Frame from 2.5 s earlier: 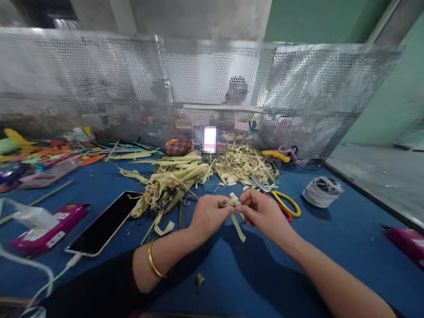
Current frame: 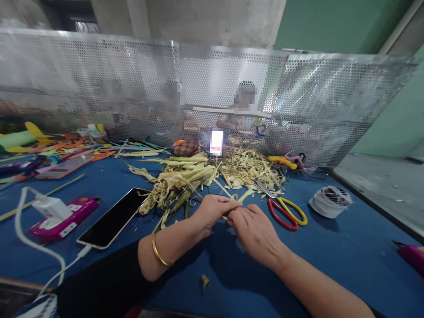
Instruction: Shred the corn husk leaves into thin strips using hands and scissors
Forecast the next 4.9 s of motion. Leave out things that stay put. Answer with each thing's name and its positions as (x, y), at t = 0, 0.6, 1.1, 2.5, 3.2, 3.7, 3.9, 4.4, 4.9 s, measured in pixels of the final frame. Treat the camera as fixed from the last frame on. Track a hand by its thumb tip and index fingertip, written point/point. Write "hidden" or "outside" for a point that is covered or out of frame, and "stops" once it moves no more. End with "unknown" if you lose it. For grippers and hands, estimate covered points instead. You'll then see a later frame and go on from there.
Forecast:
knotted pale corn husk strips: (234, 200) (233, 203) (235, 202) (243, 217) (248, 229) (243, 218) (244, 216) (237, 201) (233, 204)
left hand: (247, 206)/(240, 210) (243, 203)/(237, 206) (244, 200)/(233, 205) (248, 215)/(244, 228) (250, 231)/(243, 245) (254, 217)/(249, 226) (254, 218)/(246, 226) (246, 203)/(244, 205) (244, 202)/(240, 205)
right hand: (231, 220)/(230, 224) (226, 240)/(225, 245) (241, 209)/(244, 220) (258, 191)/(261, 188) (242, 205)/(249, 216) (250, 210)/(254, 218) (251, 204)/(251, 212) (237, 221)/(226, 213) (239, 219)/(230, 208)

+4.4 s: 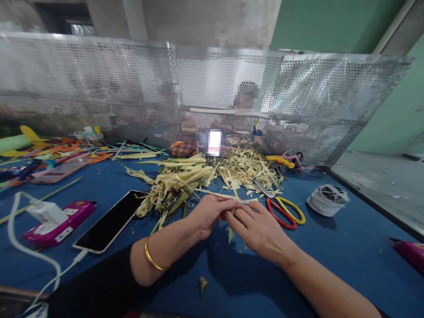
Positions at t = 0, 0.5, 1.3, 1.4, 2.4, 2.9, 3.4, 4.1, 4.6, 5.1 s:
knotted pale corn husk strips: (235, 202) (231, 205) (234, 205) (234, 206) (241, 216) (244, 232) (244, 231) (234, 208) (228, 201) (230, 205)
left hand: (244, 204)/(242, 205) (242, 202)/(238, 205) (238, 203)/(234, 206) (237, 203)/(234, 206) (247, 218)/(243, 228) (250, 227)/(243, 241) (247, 234)/(243, 245) (245, 206)/(236, 214) (234, 198)/(234, 198) (239, 203)/(234, 204)
right hand: (235, 222)/(224, 214) (237, 220)/(227, 209) (240, 215)/(246, 231) (239, 217)/(244, 233) (246, 199)/(244, 206) (239, 211)/(240, 219) (240, 206)/(246, 218) (259, 194)/(255, 194) (232, 225)/(222, 220) (232, 231)/(223, 237)

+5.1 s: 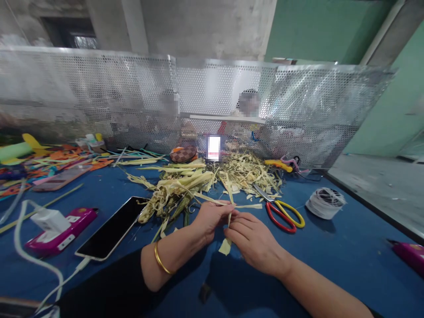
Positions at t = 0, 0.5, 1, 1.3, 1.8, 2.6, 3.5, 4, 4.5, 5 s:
knotted pale corn husk strips: (231, 209) (227, 202) (232, 204) (233, 208) (247, 238) (230, 209) (226, 208) (233, 208) (238, 210) (234, 206)
left hand: (240, 207)/(234, 208) (231, 199)/(231, 204) (240, 206)/(238, 207) (239, 207)/(237, 212) (253, 237)/(251, 251) (236, 201)/(237, 215) (232, 201)/(234, 207) (238, 201)/(238, 214) (236, 204)/(235, 215) (241, 207)/(241, 209)
right hand: (234, 235)/(225, 241) (241, 212)/(244, 222) (239, 220)/(247, 235) (236, 226)/(242, 240) (242, 209)/(245, 218) (240, 220)/(233, 221) (232, 231)/(220, 223) (240, 220)/(233, 221) (241, 204)/(244, 211) (239, 207)/(244, 215)

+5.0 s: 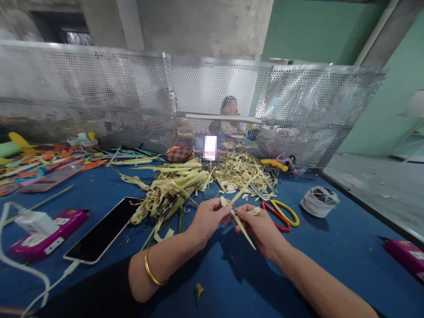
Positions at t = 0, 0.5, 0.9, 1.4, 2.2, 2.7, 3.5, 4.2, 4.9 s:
knotted pale corn husk strips: (229, 206) (224, 201) (220, 196) (233, 209) (237, 214) (233, 209) (236, 214) (239, 224) (242, 237)
left hand: (236, 207)/(236, 209) (226, 200)/(224, 206) (223, 195)/(221, 201) (238, 214)/(240, 214) (244, 219)/(242, 219) (235, 210)/(235, 214) (239, 214)/(237, 220) (234, 230)/(233, 237) (245, 248)/(242, 252)
right hand: (234, 208)/(239, 215) (233, 211)/(235, 207) (237, 212)/(229, 196) (239, 210)/(235, 215) (240, 208)/(246, 218) (239, 209)/(240, 210) (242, 205)/(247, 213) (238, 215)/(240, 221) (240, 208)/(247, 216)

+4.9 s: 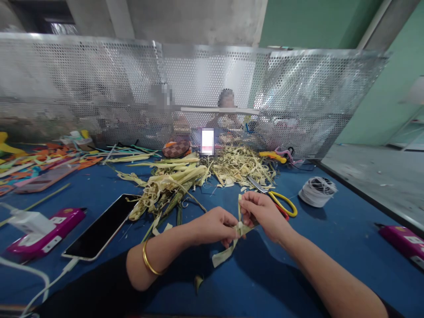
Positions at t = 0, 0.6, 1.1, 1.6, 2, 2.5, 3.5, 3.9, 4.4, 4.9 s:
knotted pale corn husk strips: (239, 230) (241, 230) (234, 208) (232, 191) (232, 193) (230, 190) (231, 185) (234, 189) (238, 196) (238, 195)
left hand: (242, 240)/(240, 244) (248, 237)/(246, 245) (241, 214)/(240, 224) (241, 191)/(237, 201) (240, 192)/(231, 202) (242, 185)/(230, 200) (235, 175)/(234, 188) (240, 182)/(227, 194) (245, 193)/(242, 205) (244, 188)/(239, 201)
right hand: (237, 201)/(244, 209) (235, 198)/(241, 207) (238, 196)/(240, 204) (247, 180)/(243, 181) (226, 210)/(220, 209) (235, 217)/(224, 213) (240, 188)/(239, 195) (234, 193)/(243, 205) (240, 185)/(245, 198) (243, 180)/(242, 194)

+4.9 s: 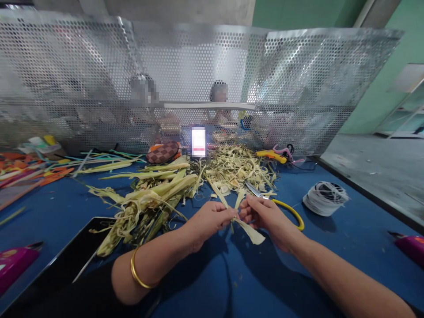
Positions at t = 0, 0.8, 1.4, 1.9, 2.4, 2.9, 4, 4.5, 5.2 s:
knotted pale corn husk strips: (236, 216) (229, 213) (241, 227) (237, 220) (234, 208) (233, 212) (232, 211) (237, 217) (238, 226)
left hand: (244, 210)/(238, 225) (242, 212)/(232, 222) (247, 242)/(251, 253) (248, 216)/(246, 232) (241, 201)/(242, 217) (244, 211)/(239, 209) (245, 205)/(237, 217) (247, 217)/(243, 224) (250, 233)/(238, 245)
right hand: (241, 197)/(241, 212) (236, 221)/(242, 234) (240, 212)/(247, 226) (246, 213)/(242, 219) (251, 206)/(242, 201) (242, 244)/(229, 236) (237, 224)/(246, 244) (244, 201)/(245, 213) (240, 210)/(240, 218)

